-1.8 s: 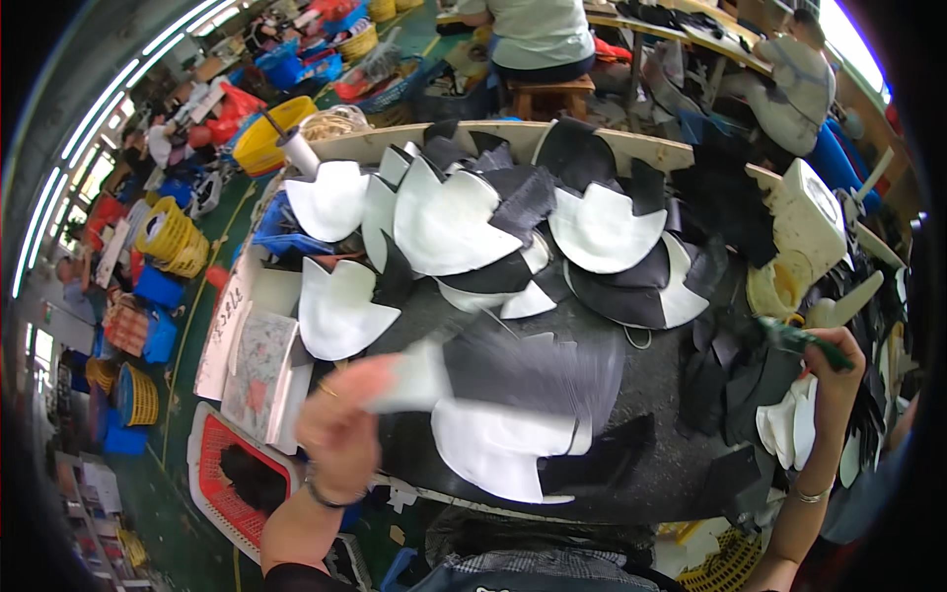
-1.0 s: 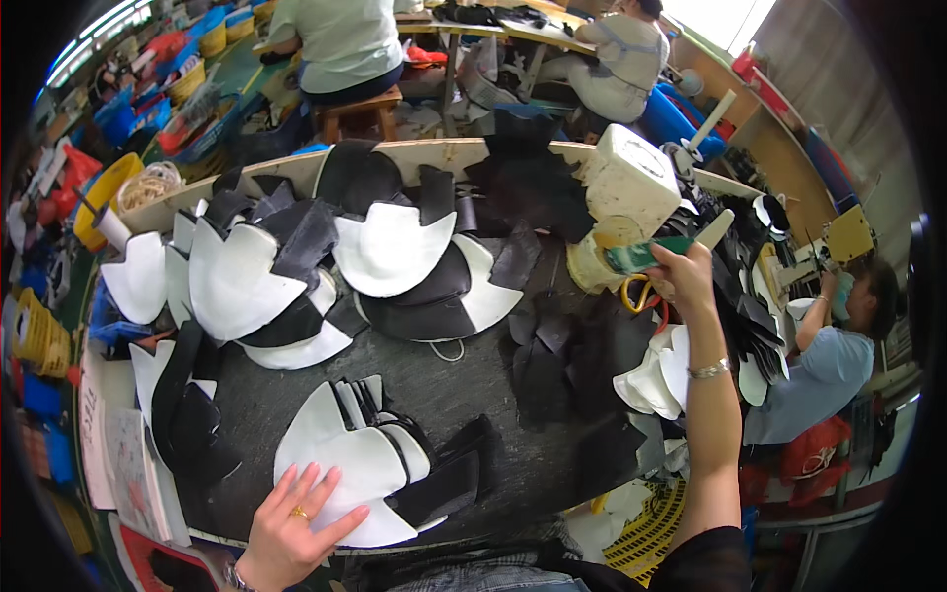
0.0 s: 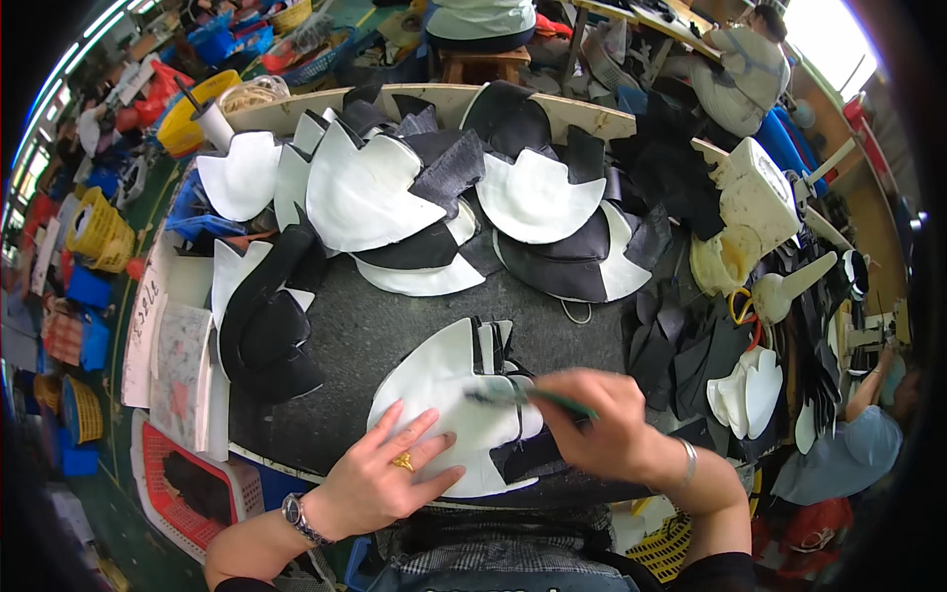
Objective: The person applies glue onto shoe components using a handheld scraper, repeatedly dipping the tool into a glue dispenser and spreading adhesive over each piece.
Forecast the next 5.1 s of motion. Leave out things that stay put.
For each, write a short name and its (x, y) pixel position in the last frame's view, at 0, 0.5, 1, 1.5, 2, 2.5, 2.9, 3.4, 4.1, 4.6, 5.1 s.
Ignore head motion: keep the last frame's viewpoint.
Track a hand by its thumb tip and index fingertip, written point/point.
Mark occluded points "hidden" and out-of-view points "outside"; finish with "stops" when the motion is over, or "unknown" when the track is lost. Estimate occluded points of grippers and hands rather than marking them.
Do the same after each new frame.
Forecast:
green glue scraper: (533, 398) (526, 456) (615, 456) (703, 357) (756, 262) (660, 367) (551, 467) (548, 322) (583, 464) (655, 426) (716, 376)
black and white shoe upper: (459, 414) (459, 414) (459, 414) (295, 338) (241, 358) stops
black and white shoe upper: hidden hidden hidden (481, 420) (481, 420) (481, 420) (481, 420) (481, 420) (481, 420) (481, 420) (471, 393)
left hand: (433, 486)/(454, 470) (428, 486)/(451, 477) (428, 485)/(449, 471) (255, 401)/(263, 368) (426, 486)/(453, 453) (433, 486)/(469, 464) (439, 489)/(473, 470) (439, 494)/(466, 472) (434, 488)/(458, 471) (430, 486)/(459, 468) (351, 432)/(392, 403)
right hand: (536, 405)/(533, 392) (612, 477)/(576, 465) (645, 461)/(611, 456) (713, 366)/(728, 355) (760, 258)/(768, 259) (673, 367)/(678, 354) (578, 491)/(564, 476) (548, 346)/(550, 335) (627, 485)/(613, 473) (651, 433)/(659, 426) (723, 382)/(728, 380)

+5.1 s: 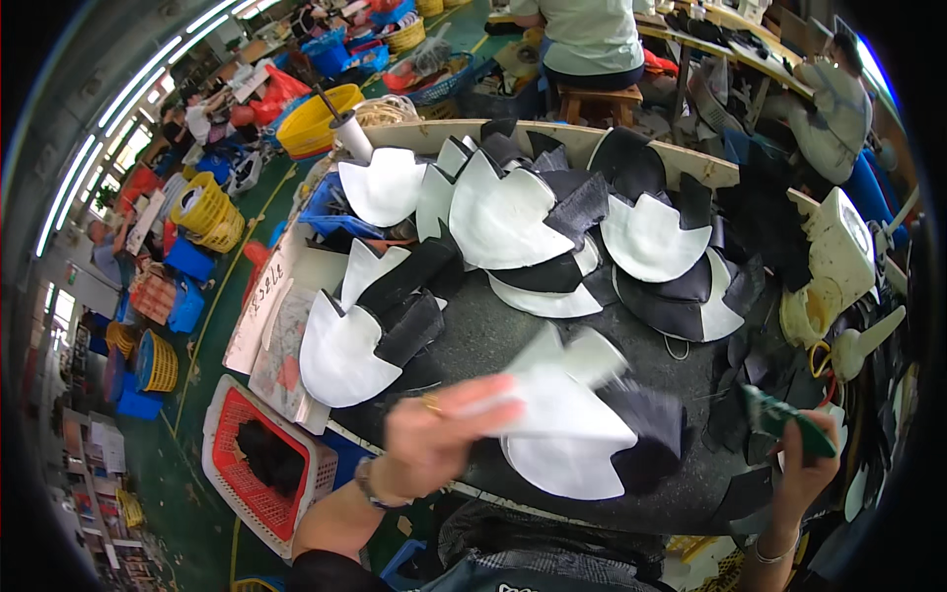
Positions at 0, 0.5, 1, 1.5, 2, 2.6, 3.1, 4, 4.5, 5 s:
green glue scraper: (784, 419) (838, 316) (828, 314) (637, 438) (635, 477) (660, 472) (699, 483) (663, 472) (684, 482) (826, 337)
black and white shoe upper: (577, 403) (416, 363) stops
black and white shoe upper: (565, 465) (565, 465) (565, 465) (565, 465) (565, 465) (565, 465) (565, 465) (565, 465) (565, 465) (429, 358)
left hand: (464, 422)/(512, 399) (462, 461)/(477, 410) (506, 486)/(547, 466) (518, 482)/(549, 469) (521, 487)/(543, 471) (526, 493)/(550, 478) (518, 494)/(538, 480) (521, 492)/(538, 481) (499, 466)/(540, 463) (367, 374)/(386, 366)
right hand: (789, 425)/(794, 424) (840, 315)/(849, 315) (828, 306)/(831, 314) (651, 433)/(657, 416) (635, 482)/(630, 461) (656, 504)/(660, 487) (688, 494)/(698, 482) (704, 478)/(685, 473) (718, 487)/(704, 475) (835, 339)/(836, 338)

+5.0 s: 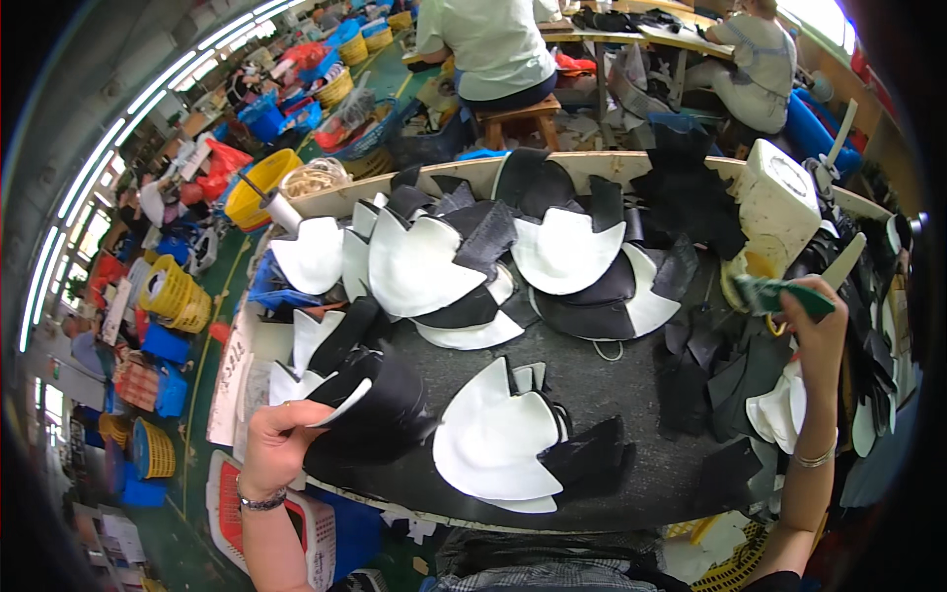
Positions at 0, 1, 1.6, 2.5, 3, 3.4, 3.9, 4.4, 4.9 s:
green glue scraper: (780, 296) (805, 323) (576, 422) (556, 467) (617, 479) (692, 402) (801, 278) (569, 433) (559, 360)
black and white shoe upper: (367, 403) (419, 259) (462, 328) stops
black and white shoe upper: (506, 432) (506, 432) (506, 432) (506, 432) (506, 432) (506, 432) (395, 278) (404, 294) (404, 294)
left hand: (320, 424)/(331, 415) (343, 281)/(345, 245) (467, 508)/(507, 484) (470, 496)/(494, 492) (466, 497)/(491, 493) (454, 488)/(496, 487) (385, 335)/(393, 302) (484, 510)/(511, 472) (485, 513)/(515, 474)
right hand: (791, 295)/(792, 294) (817, 318)/(813, 314) (583, 432)/(573, 414) (625, 493)/(580, 477) (658, 479)/(624, 479) (714, 408)/(696, 389) (802, 274)/(801, 275) (594, 458)/(579, 437) (562, 369)/(563, 358)

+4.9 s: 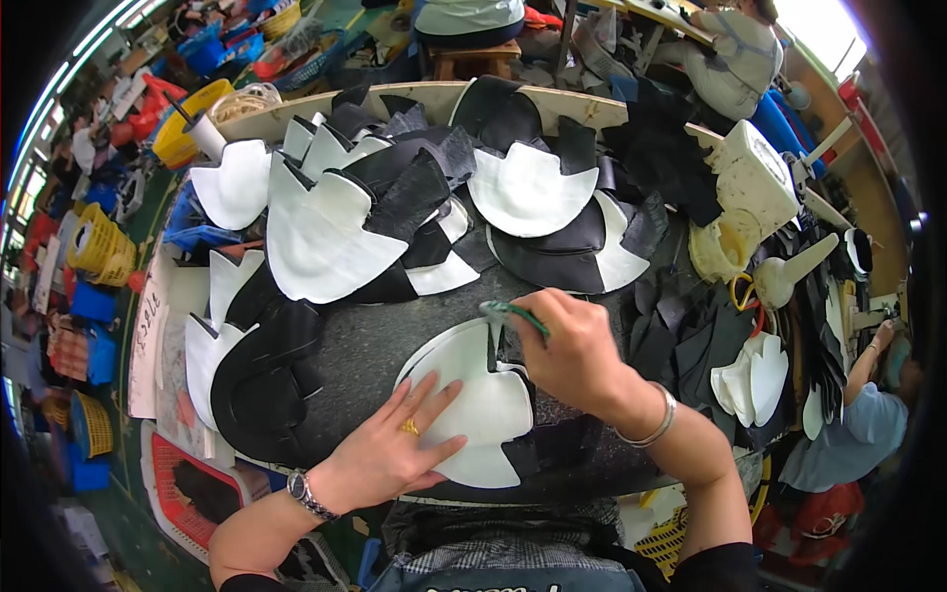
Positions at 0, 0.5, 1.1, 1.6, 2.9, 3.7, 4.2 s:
green glue scraper: (515, 315) (606, 434) (616, 433) (748, 244) (502, 441) (555, 453) (739, 291)
black and white shoe upper: (476, 407) (476, 407) (476, 407) (397, 269) (348, 241) stops
left hand: (435, 488)/(465, 444) (428, 473)/(448, 458) (415, 471)/(450, 455) (299, 303)/(303, 267) (426, 457)/(450, 437) (417, 454)/(442, 439) (400, 435)/(432, 425)
right hand: (517, 325)/(520, 313) (661, 443)/(626, 437) (661, 437)/(633, 431) (753, 239)/(753, 242) (570, 463)/(535, 454) (592, 456)/(569, 455) (743, 301)/(745, 286)

